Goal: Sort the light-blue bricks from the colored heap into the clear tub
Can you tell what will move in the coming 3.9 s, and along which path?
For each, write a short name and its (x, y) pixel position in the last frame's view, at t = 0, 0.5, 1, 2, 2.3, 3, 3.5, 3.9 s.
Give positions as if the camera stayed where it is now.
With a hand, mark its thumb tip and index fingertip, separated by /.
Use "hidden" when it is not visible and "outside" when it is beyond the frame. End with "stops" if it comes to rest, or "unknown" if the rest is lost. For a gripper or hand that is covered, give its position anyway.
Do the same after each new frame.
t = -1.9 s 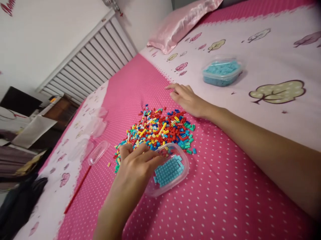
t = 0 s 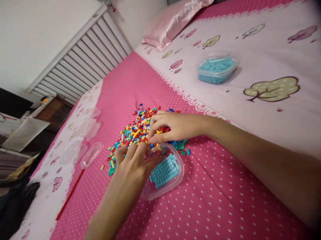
light-blue brick: hidden hidden hidden hidden hidden hidden (146, 130) (146, 139)
left hand: (151, 159)/(165, 156) (144, 168)/(156, 158) (177, 196)/(155, 166) (161, 203)/(153, 172) (128, 128)/(131, 128) (145, 133)/(147, 133) (144, 132)/(145, 130) (145, 138)/(146, 139)
right hand: (148, 145)/(149, 144) (149, 145)/(151, 144) (146, 151)/(154, 152) (146, 135)/(150, 139) (156, 122)/(152, 124) (150, 138)/(148, 131) (149, 137)/(145, 130) (148, 139)/(146, 139)

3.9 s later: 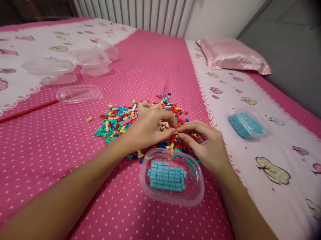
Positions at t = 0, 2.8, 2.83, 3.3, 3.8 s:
right hand: (179, 133)/(178, 132) (175, 168)/(167, 171) (175, 168)/(168, 172) (199, 123)/(192, 119) (182, 131)/(184, 127)

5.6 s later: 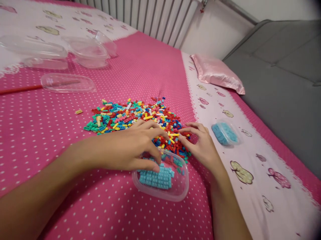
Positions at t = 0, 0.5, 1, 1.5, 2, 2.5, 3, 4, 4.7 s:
light-blue brick: (177, 139) (177, 137) (191, 130) (187, 130) (163, 165) hidden hidden hidden hidden
left hand: (159, 171)/(159, 169) (159, 167)/(159, 167) (159, 170)/(158, 167) (160, 167)/(150, 168) (156, 168)/(146, 169) (154, 168)/(147, 169) (152, 168)/(148, 168) (154, 167)/(147, 167) (153, 167)/(145, 169)
right hand: (180, 136)/(179, 132) (179, 139)/(178, 139) (190, 131)/(190, 128) (186, 131)/(188, 128) (170, 167)/(168, 170) (167, 162)/(166, 165) (166, 160)/(164, 163) (169, 161)/(167, 167) (167, 155)/(165, 170)

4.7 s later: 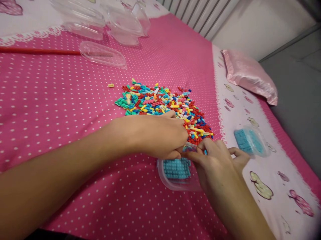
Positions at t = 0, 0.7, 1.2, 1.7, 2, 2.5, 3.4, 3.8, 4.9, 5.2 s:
left hand: (177, 153)/(167, 153) (180, 154)/(170, 153) (186, 161)/(177, 153) (185, 164)/(181, 154) (183, 162)/(180, 153) stops
right hand: (192, 145)/(185, 159) (197, 151)/(189, 156) (207, 152)/(191, 159) (201, 155)/(191, 160) (201, 155)/(193, 161) (200, 155)/(193, 160) (199, 155)/(191, 159) (199, 155)/(192, 159) (199, 156)/(193, 159) (200, 155)/(192, 157)

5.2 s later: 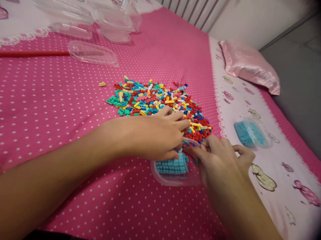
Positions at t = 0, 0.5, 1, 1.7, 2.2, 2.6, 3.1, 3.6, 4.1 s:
left hand: (177, 157)/(176, 149) (178, 156)/(174, 151) (178, 155)/(176, 152) (180, 150)/(176, 148) stops
right hand: (196, 150)/(189, 152) (195, 150)/(188, 152) (195, 152)/(188, 151) (197, 150)/(186, 152) (197, 151)/(186, 151) (198, 154)/(185, 152) (196, 152)/(185, 152) (185, 143)/(185, 146) (186, 141)/(184, 145)

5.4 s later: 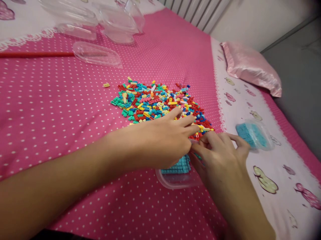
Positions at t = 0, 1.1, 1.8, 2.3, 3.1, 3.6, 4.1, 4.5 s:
left hand: (184, 150)/(178, 150) (196, 141)/(193, 143) (176, 155)/(173, 147) (175, 152)/(173, 145) (174, 154)/(170, 146) stops
right hand: (195, 147)/(191, 151) (194, 152)/(195, 147) (189, 145)/(189, 148) (184, 145)/(183, 146) (184, 143)/(183, 148) (184, 145)/(183, 149) (185, 145)/(182, 149) (185, 148)/(182, 151)

